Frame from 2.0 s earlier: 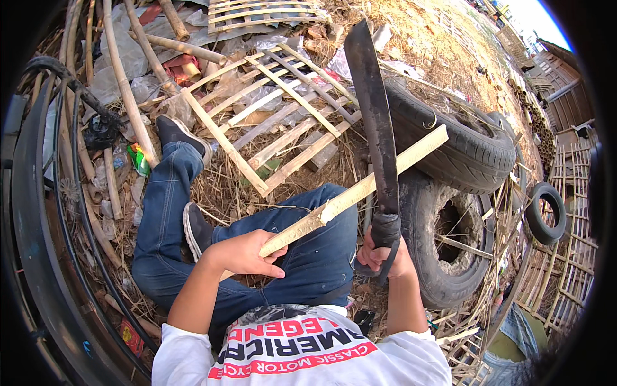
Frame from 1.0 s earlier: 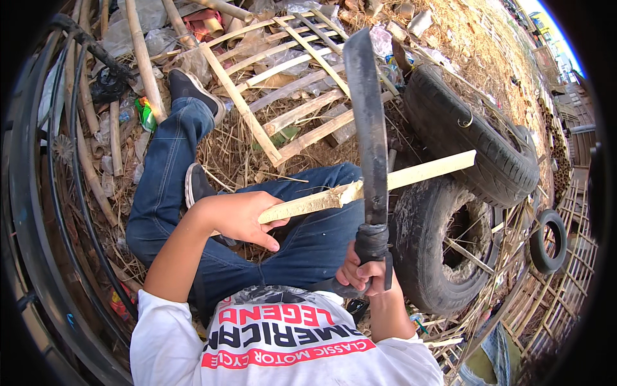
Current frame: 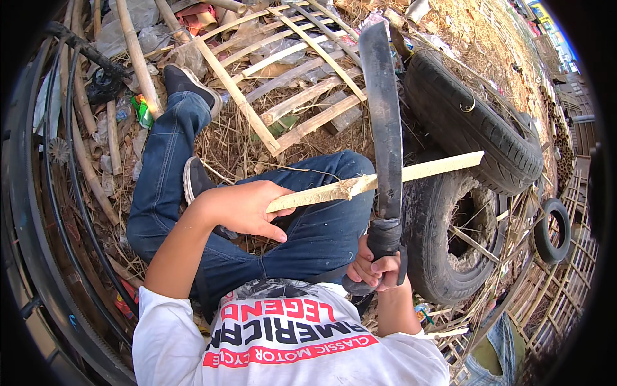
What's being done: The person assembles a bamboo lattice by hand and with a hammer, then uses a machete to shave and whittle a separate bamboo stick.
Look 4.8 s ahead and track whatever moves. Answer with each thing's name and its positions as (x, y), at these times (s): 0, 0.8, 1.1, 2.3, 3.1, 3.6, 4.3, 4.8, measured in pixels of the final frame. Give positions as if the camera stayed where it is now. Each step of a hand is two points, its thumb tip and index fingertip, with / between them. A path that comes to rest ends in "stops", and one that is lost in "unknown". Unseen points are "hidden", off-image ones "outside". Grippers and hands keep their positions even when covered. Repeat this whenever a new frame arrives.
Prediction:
black-handled machete: (388, 152) (372, 166) (403, 165) (375, 154) (347, 172) (385, 157) (381, 157) (398, 146)
split bamboo stick: (349, 188) (350, 190) (339, 185) (350, 183) (342, 185) (340, 187) (329, 207) (334, 195)
left hand: (282, 245)/(277, 218) (285, 244)/(278, 219) (281, 238)/(273, 214) (297, 238)/(290, 214) (301, 232)/(292, 213) (294, 252)/(289, 226) (280, 269)/(279, 241) (278, 267)/(275, 238)
right hand: (374, 271)/(373, 260) (368, 281)/(364, 272) (375, 266)/(374, 258) (349, 247)/(361, 238) (360, 275)/(355, 256) (359, 248)/(368, 238) (372, 244)/(380, 231) (369, 243)/(377, 230)

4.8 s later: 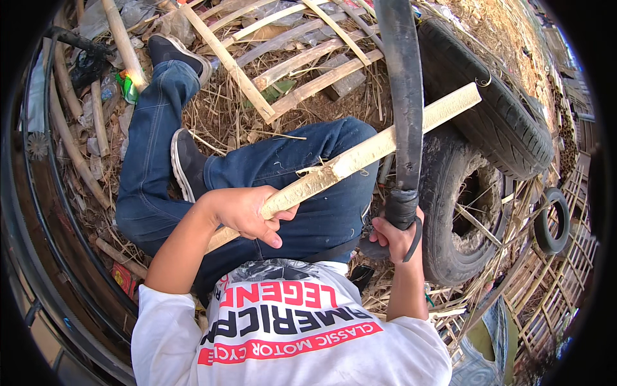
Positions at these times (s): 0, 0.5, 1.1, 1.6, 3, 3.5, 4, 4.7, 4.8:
black-handled machete: (408, 118) (396, 127) (374, 128) (353, 137) (378, 126) (364, 150) (367, 146) (451, 194) (453, 200)
split bamboo stick: (335, 169) (328, 168) (329, 163) (325, 169) (325, 165) (327, 173) (333, 169) (303, 147) (298, 143)
left hand: (273, 250)/(269, 218) (270, 244)/(267, 214) (279, 243)/(275, 211) (282, 240)/(275, 213) (290, 239)/(282, 210) (294, 236)/(289, 208) (305, 238)/(299, 209) (289, 216)/(275, 192) (290, 214)/(275, 190)
right hand: (373, 223)/(382, 209) (375, 231)/(382, 215) (369, 228)/(377, 211) (360, 233)/(368, 217) (360, 230)/(370, 219) (356, 243)/(359, 224) (358, 240)/(362, 223) (421, 260)/(429, 251) (426, 264)/(434, 256)

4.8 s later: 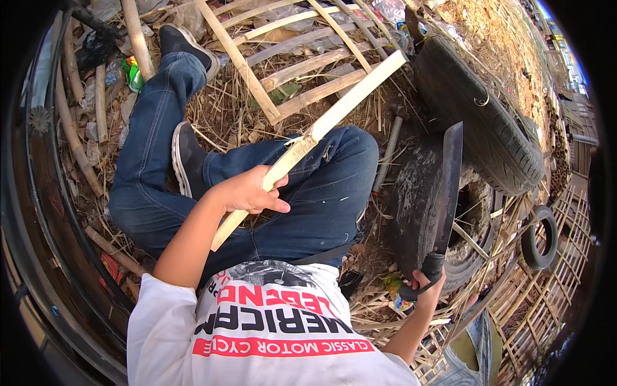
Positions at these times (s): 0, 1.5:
split bamboo stick: (304, 144) (359, 48)
left hand: (291, 212)/(278, 188) (223, 302)/(215, 285)
right hand: (416, 270)/(423, 263) (360, 161)/(355, 155)

